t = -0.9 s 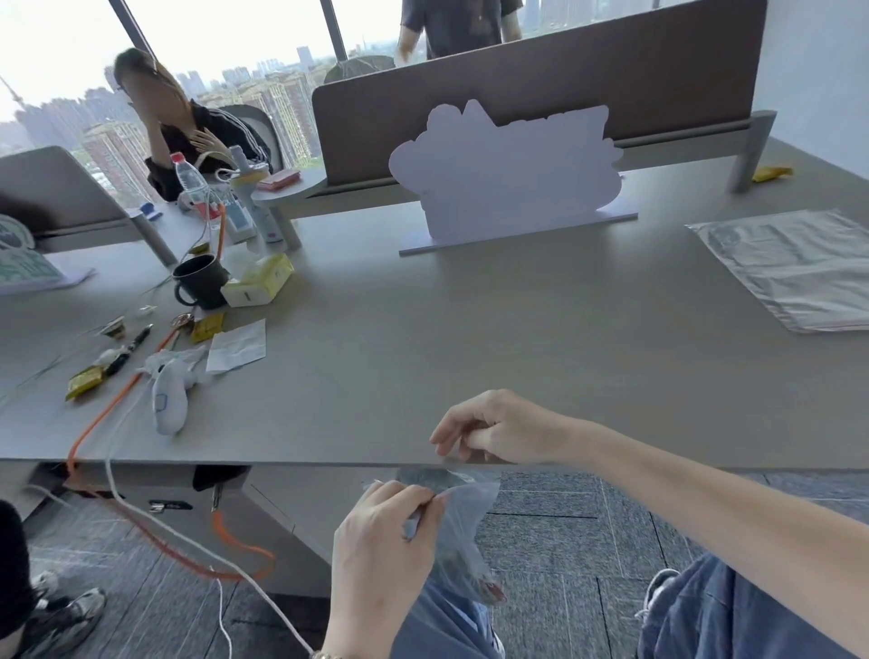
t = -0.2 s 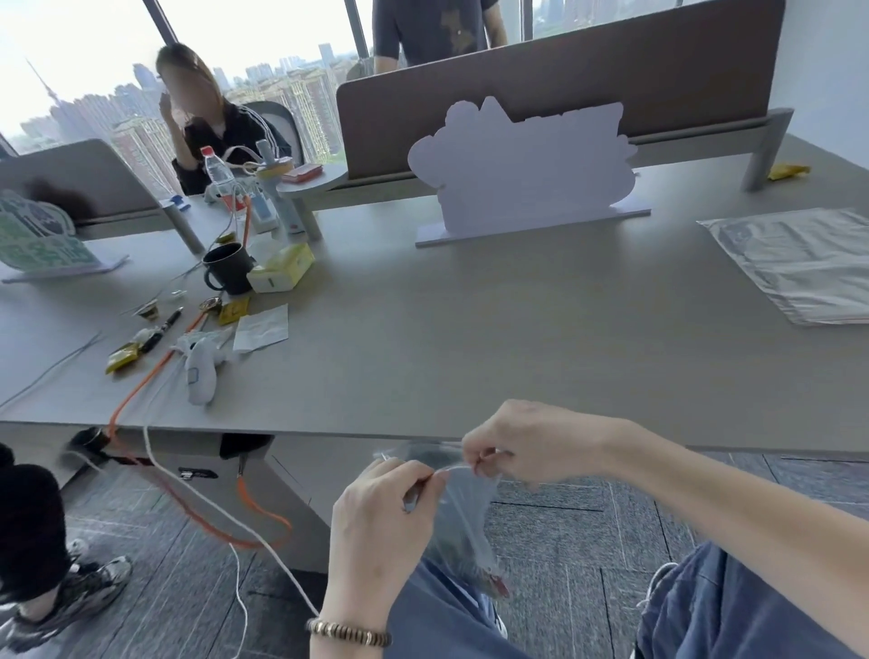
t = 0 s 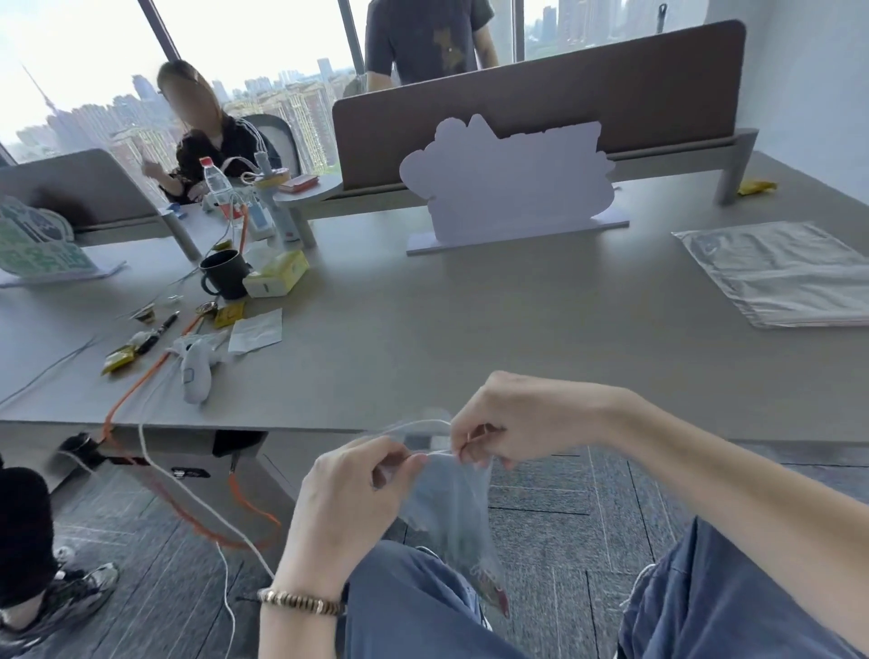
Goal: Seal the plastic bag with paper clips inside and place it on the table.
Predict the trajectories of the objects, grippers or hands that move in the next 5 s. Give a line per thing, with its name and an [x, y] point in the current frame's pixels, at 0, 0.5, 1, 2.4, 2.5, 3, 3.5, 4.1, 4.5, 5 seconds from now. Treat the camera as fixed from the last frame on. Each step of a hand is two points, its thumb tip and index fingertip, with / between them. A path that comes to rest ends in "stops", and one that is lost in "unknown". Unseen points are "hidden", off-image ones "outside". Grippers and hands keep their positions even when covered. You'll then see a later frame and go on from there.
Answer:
clear zip bag with colored paper clips: [451, 511] [584, 471] [562, 279] [521, 239] [521, 240] [524, 249] [524, 244] stops
left hand: [424, 457]/[411, 469] [460, 401]/[461, 403] [485, 171]/[473, 143] [476, 157]/[476, 150] [479, 163]/[479, 165] [479, 184]/[479, 187] [486, 166]/[479, 175] [493, 170]/[487, 174] [506, 172]/[494, 177] [512, 172]/[508, 169]
right hand: [472, 449]/[466, 464] [608, 336]/[620, 353] [696, 157]/[682, 138] [578, 158]/[581, 156] [577, 159]/[582, 156] [580, 169]/[588, 163] [560, 168]/[564, 167] [554, 162]/[551, 133] [542, 166]/[546, 164] [530, 163]/[537, 170]

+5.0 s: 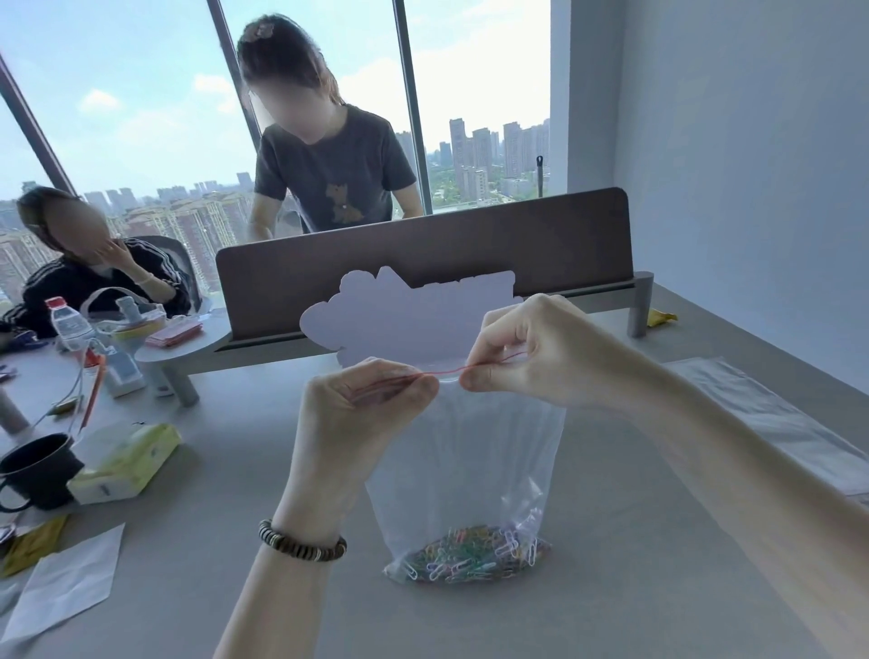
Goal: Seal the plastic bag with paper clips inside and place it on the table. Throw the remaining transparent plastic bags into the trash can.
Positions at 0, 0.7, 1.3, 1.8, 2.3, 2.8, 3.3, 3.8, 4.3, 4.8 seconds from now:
clear zip bag with colored paper clips: [462, 476] [458, 483] [450, 476] [410, 400] [457, 432] [457, 432] [457, 432] [457, 432] [457, 432] hidden
stack of empty transparent zip bags: [763, 421] [763, 421] [763, 421] [763, 421] [763, 421] [763, 421] [788, 448] [796, 470] outside outside
left hand: [434, 386]/[428, 384] [434, 395]/[431, 389] [373, 378]/[392, 371] [326, 314]/[343, 292] [421, 334]/[419, 291] [646, 423]/[641, 418] [708, 429]/[688, 429] [695, 439]/[643, 403] [808, 498]/[772, 445] outside
right hand: [457, 380]/[467, 386] [443, 386]/[448, 398] [503, 373]/[506, 374] [472, 296]/[479, 287] [517, 320]/[511, 301] [685, 385]/[695, 379] [788, 409]/[780, 389] [790, 430]/[797, 396] outside outside

